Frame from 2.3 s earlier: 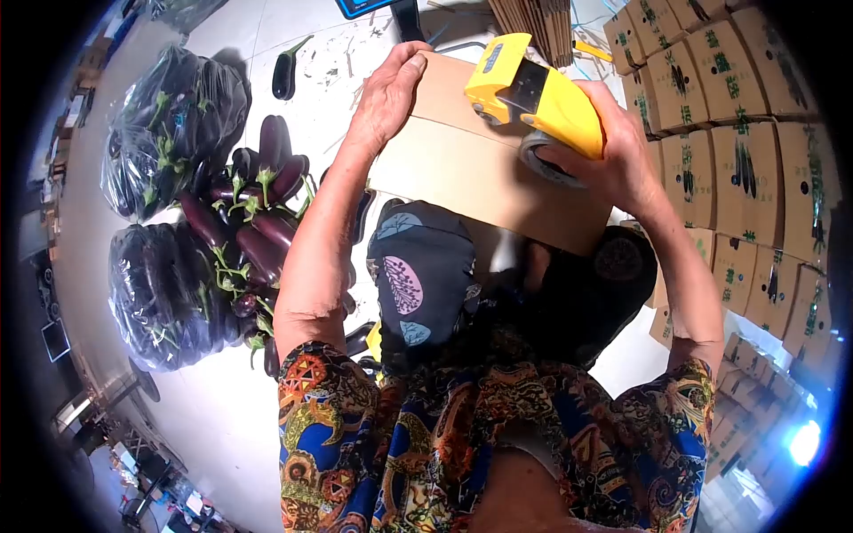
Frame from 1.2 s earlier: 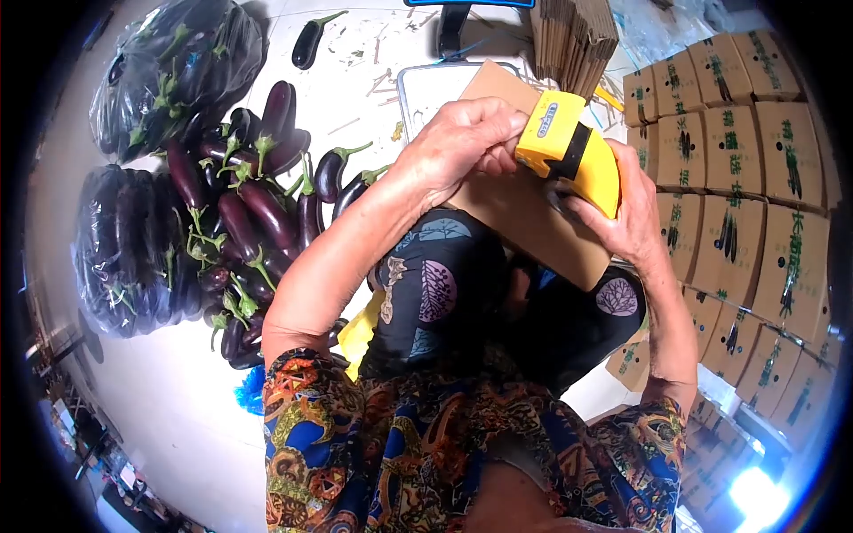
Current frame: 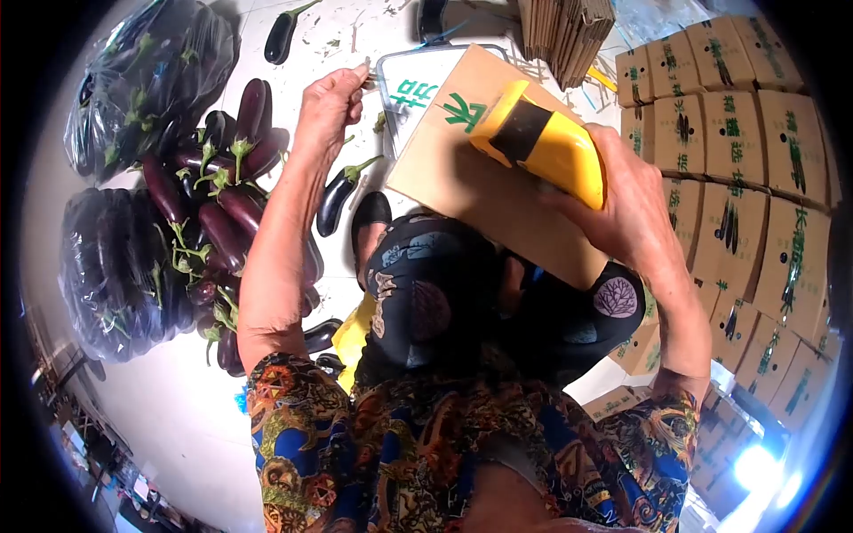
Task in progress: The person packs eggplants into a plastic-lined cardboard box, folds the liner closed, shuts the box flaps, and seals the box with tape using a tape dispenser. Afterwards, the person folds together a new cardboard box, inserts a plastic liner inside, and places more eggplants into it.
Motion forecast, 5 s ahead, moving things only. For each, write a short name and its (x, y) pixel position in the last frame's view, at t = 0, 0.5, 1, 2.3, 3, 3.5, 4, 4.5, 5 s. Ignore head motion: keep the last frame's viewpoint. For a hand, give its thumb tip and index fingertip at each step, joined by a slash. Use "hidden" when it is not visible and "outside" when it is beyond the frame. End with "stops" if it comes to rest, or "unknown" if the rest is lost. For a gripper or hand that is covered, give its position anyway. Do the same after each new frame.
brown cardboard box with green print: (496, 171) (483, 166) (475, 167) (594, 217) (587, 211) (575, 206) (574, 200) (571, 193) (534, 165)
yellow tape dispenser: (536, 140) (531, 142) (535, 144) (631, 242) (611, 244) (597, 264) (558, 222) (589, 217) (589, 217)
left hand: (365, 69)/(366, 81) (421, 106)/(413, 120) (440, 66)/(444, 67) (508, 74)/(489, 50) (509, 74)/(485, 49) (510, 72)/(484, 49) (511, 72)/(488, 48) (526, 73)/(498, 51) (450, 29)/(414, 23)
right hand: (553, 194)/(584, 140) (553, 193)/(574, 133) (551, 193)/(575, 136) (630, 274)/(655, 243) (611, 269)/(634, 235) (597, 285)/(615, 264) (563, 227)/(570, 218) (606, 194)/(606, 184) (551, 165)/(547, 158)

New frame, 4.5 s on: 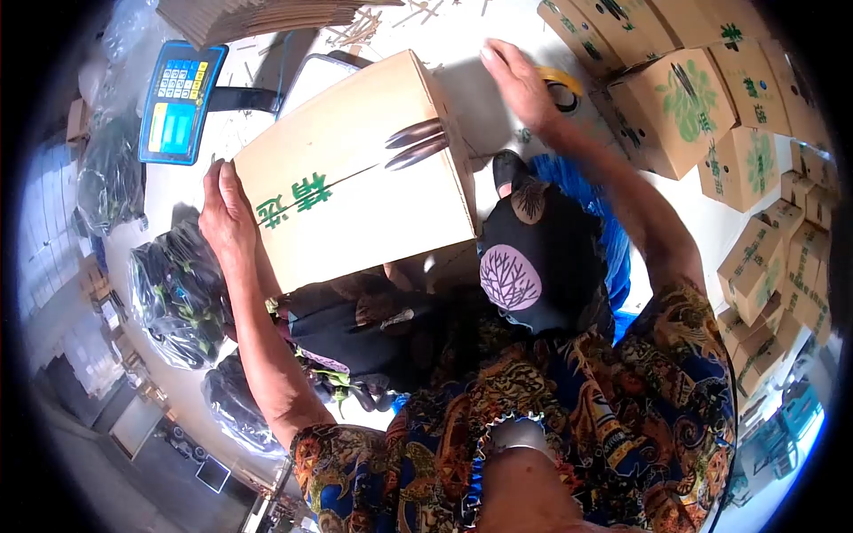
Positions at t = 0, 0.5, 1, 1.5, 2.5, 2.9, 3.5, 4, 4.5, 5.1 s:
brown cardboard box with green print: (353, 173) (329, 179) (314, 184) (309, 188) (373, 175) (355, 181) (338, 174) stops
blue plastic liner bag: (600, 213) (600, 213) (600, 213) (600, 213) (600, 213) (600, 213) (600, 213) (626, 241) (680, 290) (241, 89)
left hand: (225, 168)/(220, 161) (196, 196)/(200, 194) (203, 235)/(224, 217) (233, 229)/(237, 208) (304, 204)/(322, 183) (280, 224)/(304, 210) (268, 250)/(287, 233) (231, 265)/(239, 252) (462, 248)/(375, 85) (84, 220)/(85, 164)
right hand: (481, 64)/(489, 46) (414, 99)/(420, 88) (356, 66)/(334, 53) (356, 296)/(338, 288) (378, 117)/(380, 124) (412, 97)/(413, 85) (593, 156)/(600, 145) (631, 183)/(625, 186) (757, 137)/(740, 97) (466, 90)/(411, 14)

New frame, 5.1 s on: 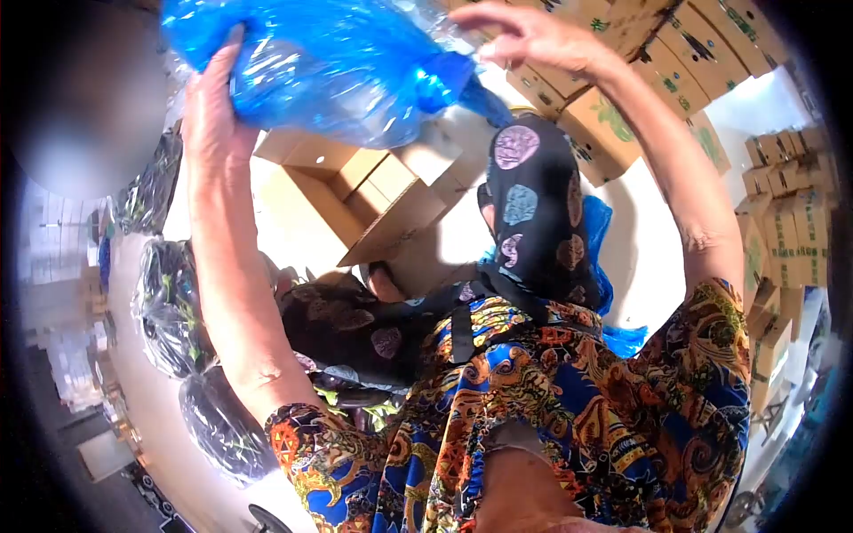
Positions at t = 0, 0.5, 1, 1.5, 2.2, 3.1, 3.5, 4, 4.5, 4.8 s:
blue plastic liner bag: (327, 67) (194, 163) (269, 173) (358, 208) (343, 181) (335, 174) (313, 173) (349, 170) (333, 171) (353, 170)
left hand: (236, 31)/(240, 21) (79, 217)/(88, 198) (250, 171)/(259, 173) (442, 254)/(461, 201) (341, 157)/(279, 128) (334, 162)/(338, 160) (363, 103)/(348, 86) (259, 163)/(264, 150) (213, 203)/(216, 194) (238, 197)/(245, 193)
right hand: (485, 49)/(455, 20) (347, 110)/(338, 103) (342, 146)/(353, 154) (378, 128)/(383, 134) (310, 102)/(305, 127) (374, 98)/(363, 115) (350, 252)/(320, 252) (362, 87)/(361, 105) (371, 12)/(375, 19) (382, 42)/(394, 48)

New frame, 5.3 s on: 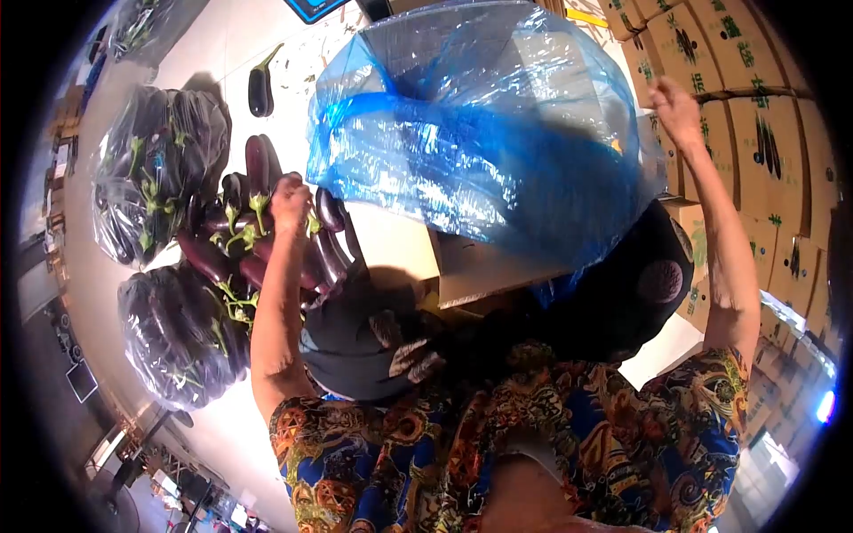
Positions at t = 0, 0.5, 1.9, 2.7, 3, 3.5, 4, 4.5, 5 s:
blue plastic liner bag: (480, 140) (482, 140) (477, 172) (464, 176) (464, 168) (480, 190) (488, 184) (487, 181) (486, 170)
left hand: (306, 178)/(304, 177) (415, 150)/(411, 86) (384, 285)/(382, 272) (378, 274)/(387, 240) (388, 260)/(388, 248) (376, 295)/(391, 284) (389, 274)/(402, 266) (408, 248)/(415, 235) (401, 248)/(414, 235)
right hand: (649, 90)/(649, 86) (570, 149)/(572, 153) (581, 266)/(572, 258) (598, 216)/(586, 160) (601, 184)/(599, 140) (610, 203)/(600, 193) (589, 92)/(584, 81) (456, 143)/(487, 133) (480, 216)/(491, 213)

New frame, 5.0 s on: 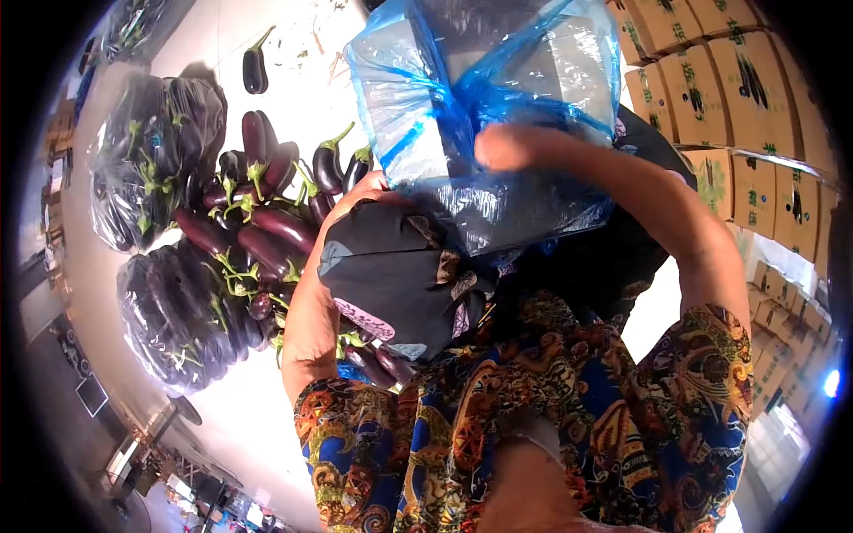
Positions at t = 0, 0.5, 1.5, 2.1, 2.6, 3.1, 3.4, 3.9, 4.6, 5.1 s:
blue plastic liner bag: (486, 120) (491, 119) (499, 123) (505, 116) (481, 121) (481, 121) (486, 125) (461, 121) (454, 124) (454, 124)
reddish-purple eggplant: (287, 228) (287, 228) (287, 228) (287, 228) (287, 228) (287, 228) (287, 228) (287, 228) (272, 256) (257, 315)
left hand: (403, 201)/(416, 189) (417, 90)/(425, 57) (575, 98)/(539, 92) (542, 47)/(532, 45) (396, 53)/(351, 29) (393, 133)/(395, 119) (362, 157)/(372, 155) (348, 286)/(346, 282) (289, 261)/(285, 256) (277, 342)/(281, 300)
right hand: (483, 167)/(494, 164) (503, 200)/(502, 199) (530, 206)/(527, 198) (531, 209)/(533, 205) (479, 130)/(475, 121) (469, 87)/(471, 86) (490, 100)/(490, 97) (476, 139)/(475, 134) (480, 142)/(474, 138) (489, 177)/(476, 161)

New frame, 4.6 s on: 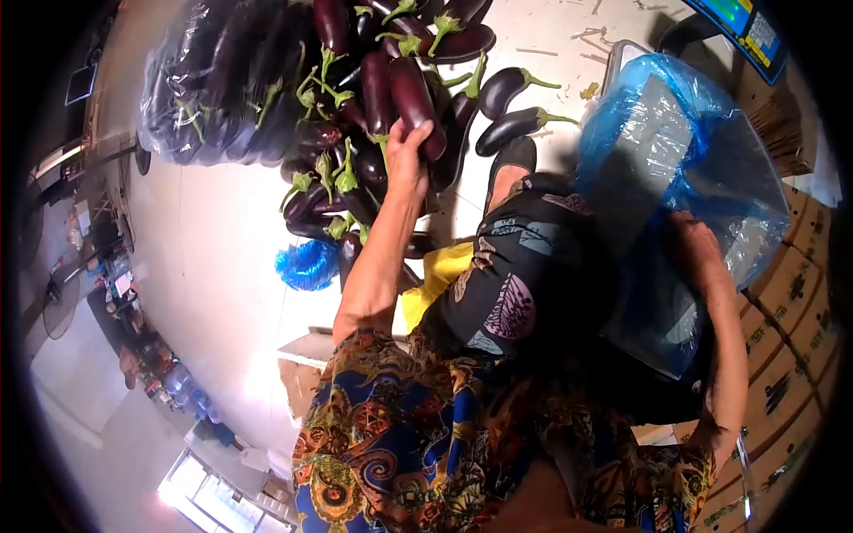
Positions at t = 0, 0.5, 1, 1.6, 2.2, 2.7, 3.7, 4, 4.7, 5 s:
reddish-purple eggplant: (416, 104) (393, 149) (395, 151) (287, 263) (311, 248) stops
dark purple eggplant: (360, 204) (360, 204) (360, 204) (360, 204) (361, 204) (375, 190) (740, 244) (719, 246) (677, 221) hidden
left hand: (428, 125)/(418, 113) (359, 200)/(406, 160) (423, 215)/(393, 164) (303, 264)/(283, 270) (369, 210)/(339, 201) (338, 198)/(354, 177) (671, 247)/(692, 108) (723, 280)/(738, 155) (419, 171)/(421, 165) (398, 218)/(392, 213)
right hand: (678, 234)/(673, 223) (662, 261)/(662, 239) (648, 266)/(652, 245) (650, 259)/(654, 241) (645, 258)/(647, 237) (651, 244)/(655, 227) (743, 340)/(717, 207) (693, 337)/(704, 222) (679, 201)/(669, 201) (645, 181)/(645, 174)

